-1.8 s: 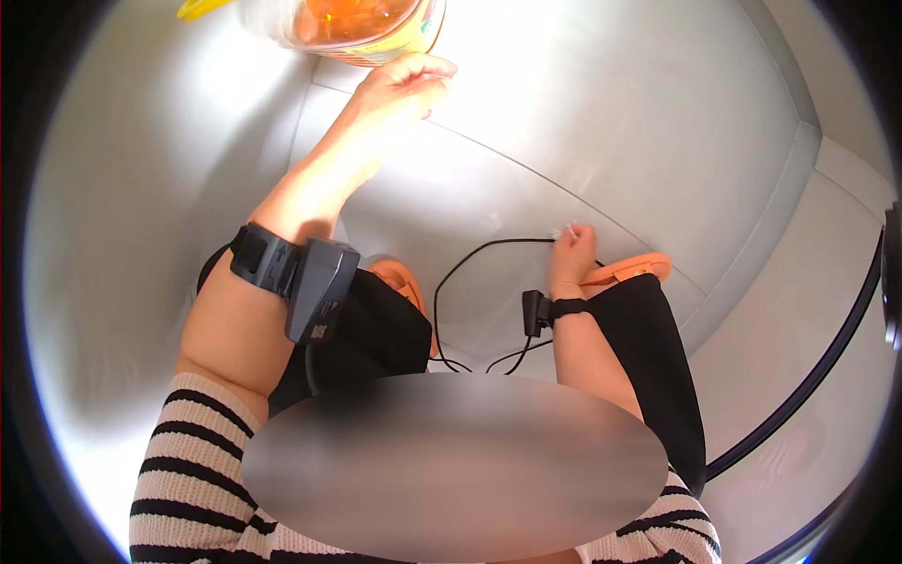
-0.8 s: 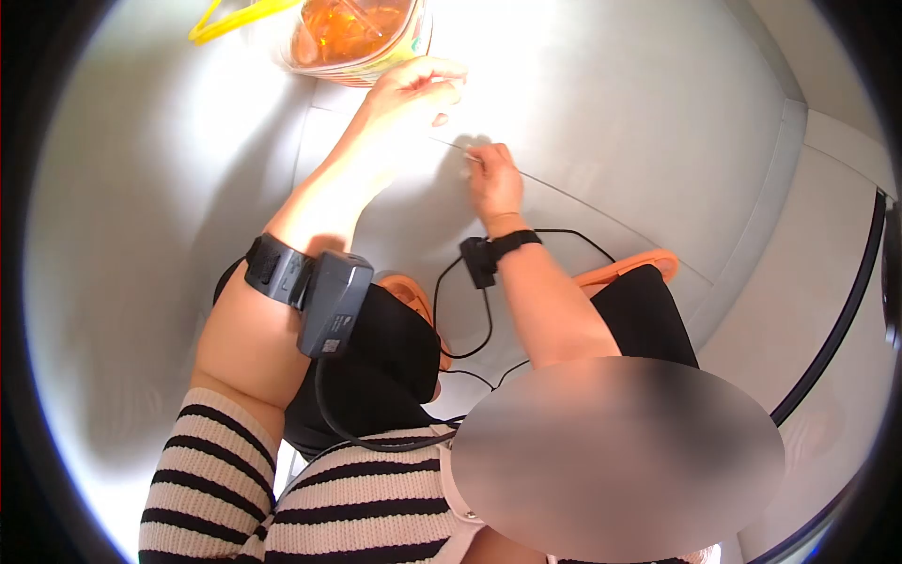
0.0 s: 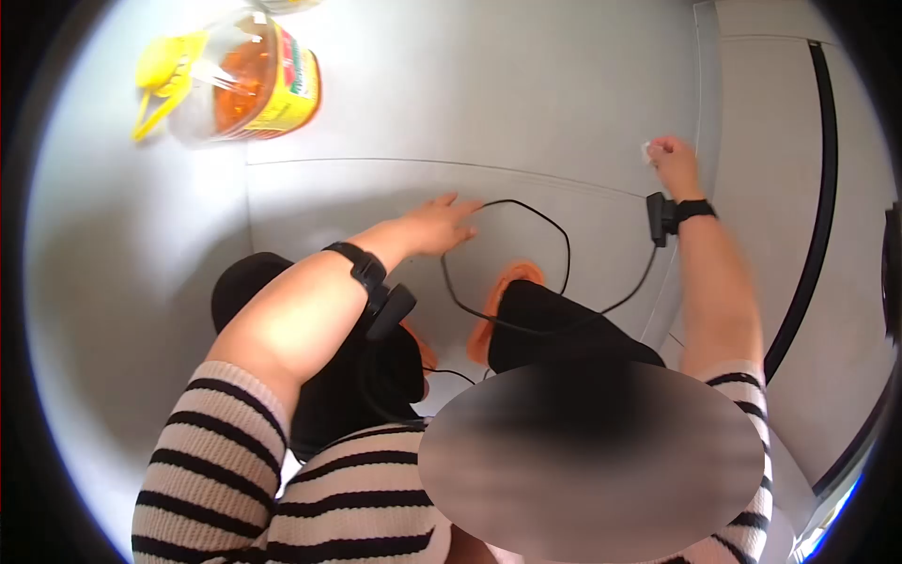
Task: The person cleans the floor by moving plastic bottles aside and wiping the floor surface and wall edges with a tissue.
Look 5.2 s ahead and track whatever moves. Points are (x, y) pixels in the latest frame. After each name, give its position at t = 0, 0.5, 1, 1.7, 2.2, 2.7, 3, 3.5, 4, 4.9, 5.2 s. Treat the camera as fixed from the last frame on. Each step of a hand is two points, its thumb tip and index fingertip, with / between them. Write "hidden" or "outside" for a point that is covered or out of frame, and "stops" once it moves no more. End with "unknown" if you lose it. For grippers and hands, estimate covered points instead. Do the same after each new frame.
crumpled white tissue: (648, 151) (610, 182) (479, 183) (415, 226) (410, 180) (431, 176) (474, 128) (412, 163) (499, 181) (394, 186) (383, 199)
left hand: (471, 222)/(472, 193) (464, 313)/(471, 294) (442, 358)/(456, 338) (448, 363)/(456, 346) (453, 359)/(459, 344) (458, 352)/(457, 343) (460, 354)/(464, 334) (464, 353)/(472, 339) (473, 355)/(477, 343) (394, 241)/(394, 238) (327, 220)/(329, 213)
right hand: (646, 145)/(647, 146) (613, 184)/(616, 173) (495, 170)/(489, 160) (433, 233)/(420, 227) (426, 192)/(414, 186) (447, 180)/(435, 176) (480, 130)/(465, 117) (429, 165)/(414, 156) (500, 180)/(499, 173) (399, 182)/(392, 177) (403, 199)/(385, 194)

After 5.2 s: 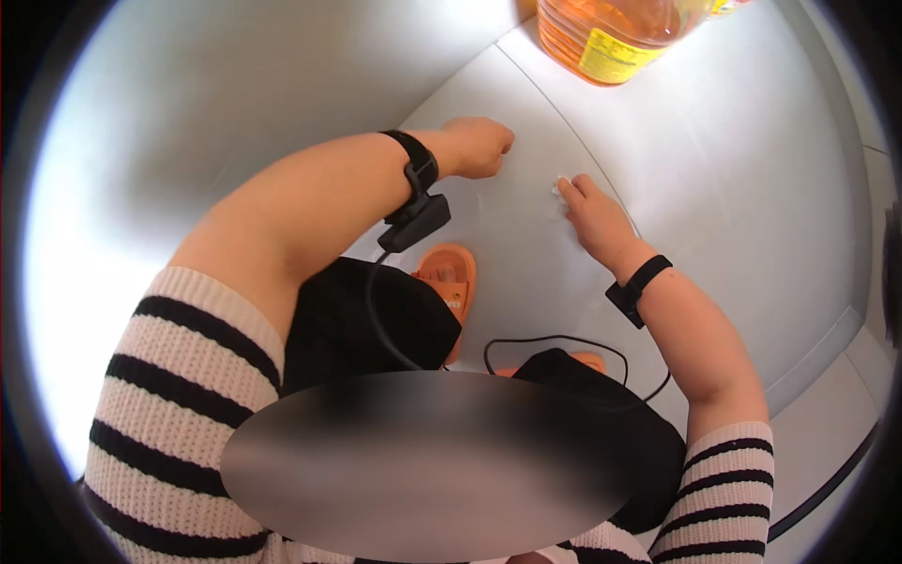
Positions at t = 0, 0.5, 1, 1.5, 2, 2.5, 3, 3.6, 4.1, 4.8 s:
crumpled white tissue: (560, 188) (517, 180) (564, 170) (514, 177) (531, 78) (406, 143) (508, 173) (488, 73) (570, 204) (594, 451)
left hand: (494, 154)/(498, 149) (466, 161)/(470, 156) (431, 158)/(438, 153) (406, 173)/(410, 173) (381, 194)/(387, 195) (378, 209)/(385, 209) (402, 191)/(409, 191) (391, 251)/(397, 255) (391, 275)/(399, 272) (402, 407)/(410, 402)
right hand: (576, 205)/(566, 184) (530, 188)/(523, 175) (565, 162)/(558, 158) (523, 176)/(520, 171) (539, 74)/(537, 71) (422, 149)/(416, 143) (525, 164)/(521, 160) (496, 98)/(488, 85) (589, 218)/(580, 211) (598, 445)/(596, 447)

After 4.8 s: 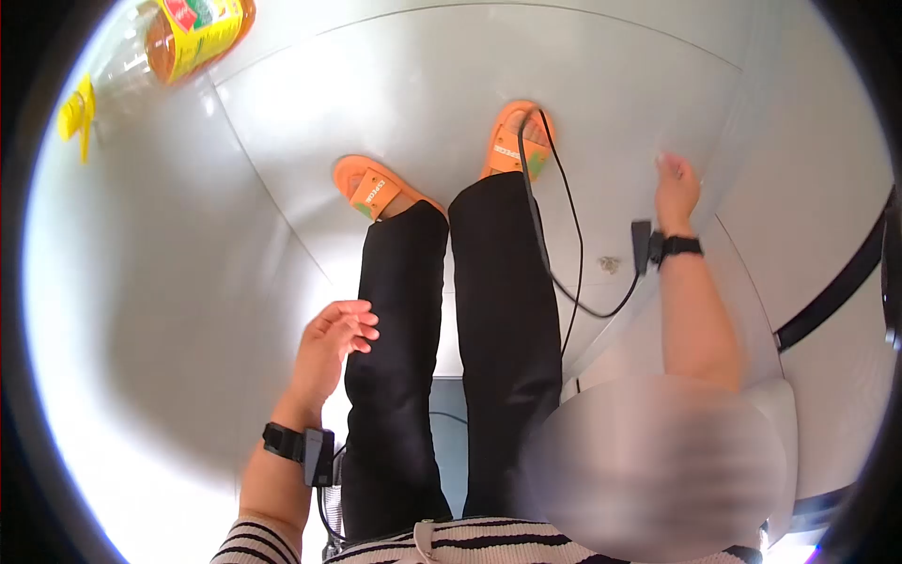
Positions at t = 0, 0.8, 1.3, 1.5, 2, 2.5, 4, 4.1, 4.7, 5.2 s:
crumpled white tissue: (662, 161) (609, 321) (615, 273) (616, 263) (626, 241) (609, 207) (649, 257) (652, 274) (690, 202) (674, 140)
soiled crumpled tissue scrap: (609, 264) (609, 264) (609, 264) (609, 264) (611, 247) (605, 224) hidden hidden hidden hidden
left hand: (354, 312)/(366, 302) (500, 379)/(509, 370) (555, 354)/(564, 348) (547, 362)/(554, 355) (553, 361)/(561, 355) (551, 355)/(560, 349) (546, 349)/(554, 344) (544, 348)/(551, 342) (543, 336)/(551, 331) (555, 334)/(561, 329)
right hand: (658, 152)/(662, 156) (609, 317)/(611, 316) (614, 272)/(615, 273) (615, 261)/(616, 260) (624, 238)/(629, 235) (604, 211)/(620, 199) (649, 254)/(651, 250) (642, 268)/(645, 265) (688, 199)/(688, 197) (674, 145)/(680, 139)

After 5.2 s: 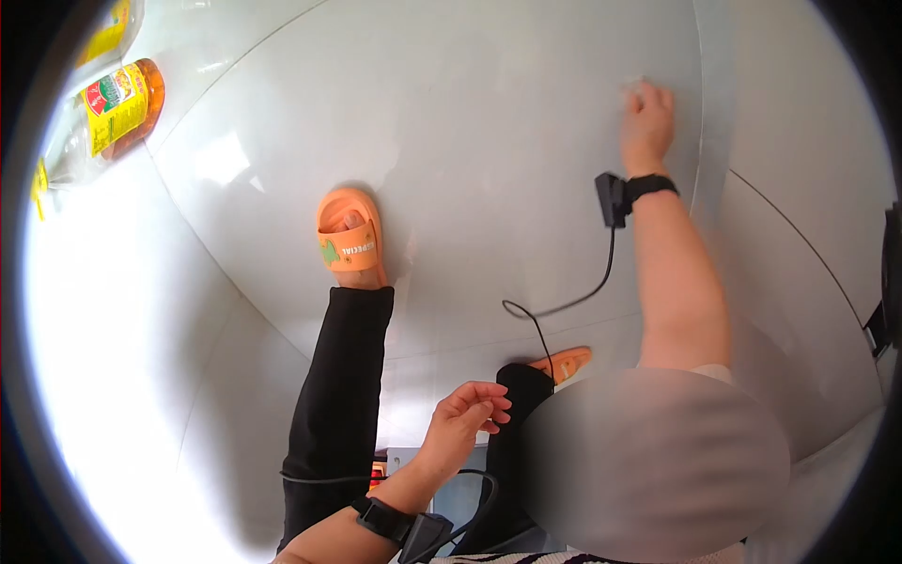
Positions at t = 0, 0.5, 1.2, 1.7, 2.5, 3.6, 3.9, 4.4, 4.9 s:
crumpled white tissue: (634, 86) (686, 83) (616, 113) (582, 119) (487, 140) (603, 218) (526, 240) (595, 238) (607, 236)
left hand: (491, 399)/(503, 392) (472, 383)/(485, 373) (483, 391)/(499, 381) unknown
right hand: (637, 94)/(643, 83) (680, 73)/(683, 80) (617, 105)/(627, 107) (581, 115)/(590, 114) (496, 140)/(493, 136) (601, 217)/(609, 217) (535, 241)/(542, 237) (596, 234)/(602, 236) (612, 228)/(618, 230)

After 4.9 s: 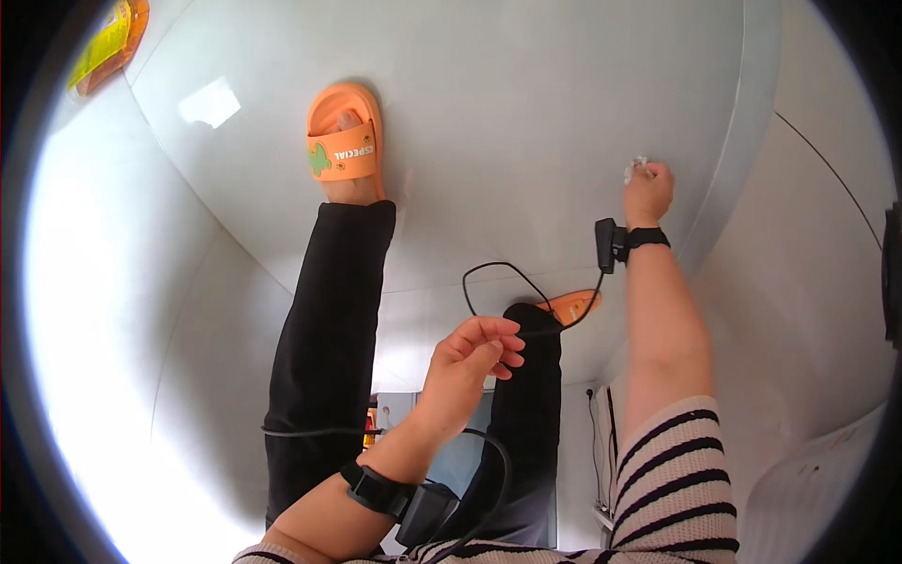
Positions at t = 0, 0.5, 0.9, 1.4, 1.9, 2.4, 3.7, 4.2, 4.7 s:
crumpled white tissue: (636, 168) (651, 147) (632, 148) (632, 165) (636, 174) (650, 172) (559, 106) (558, 167) (578, 145)
right hand: (642, 160)/(648, 163) (652, 143)/(657, 142) (640, 148)/(644, 147) (640, 161)/(645, 160) (644, 172)/(648, 170) (647, 172)/(651, 169) (567, 105)/(570, 100) (567, 162)/(569, 159) (575, 149)/(577, 145)

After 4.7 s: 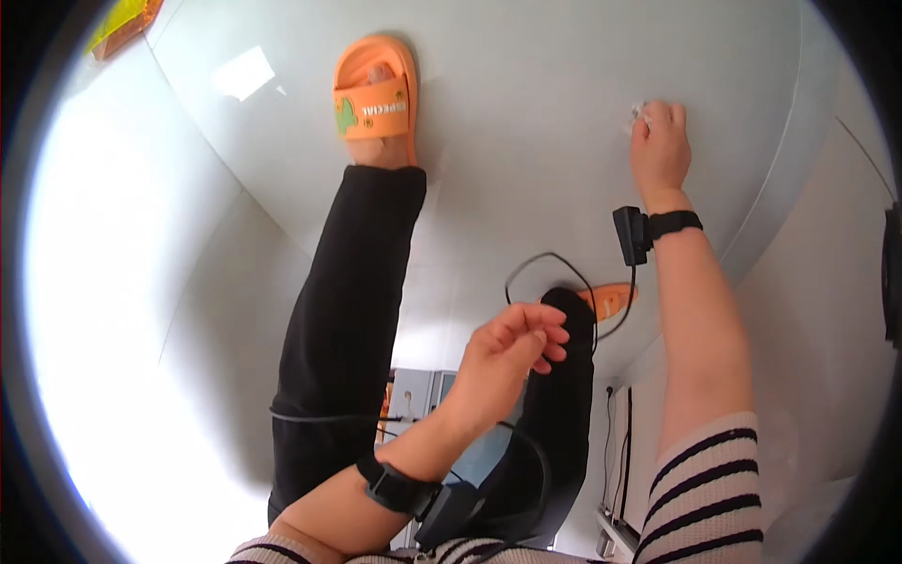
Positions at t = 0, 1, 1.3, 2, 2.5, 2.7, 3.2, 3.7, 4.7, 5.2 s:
crumpled white tissue: (637, 118) (544, 123) (584, 97) outside outside hidden hidden hidden hidden hidden
left hand: (542, 327)/(561, 315) (527, 343)/(548, 331) (532, 336)/(552, 320) (502, 221)/(562, 179) (413, 178)/(505, 113) (329, 156)/(404, 101) (243, 72)/(307, 22) (134, 70)/(173, 15) unknown
right hand: (634, 123)/(636, 118) (552, 126)/(552, 118) (585, 87)/(594, 89) outside outside unknown

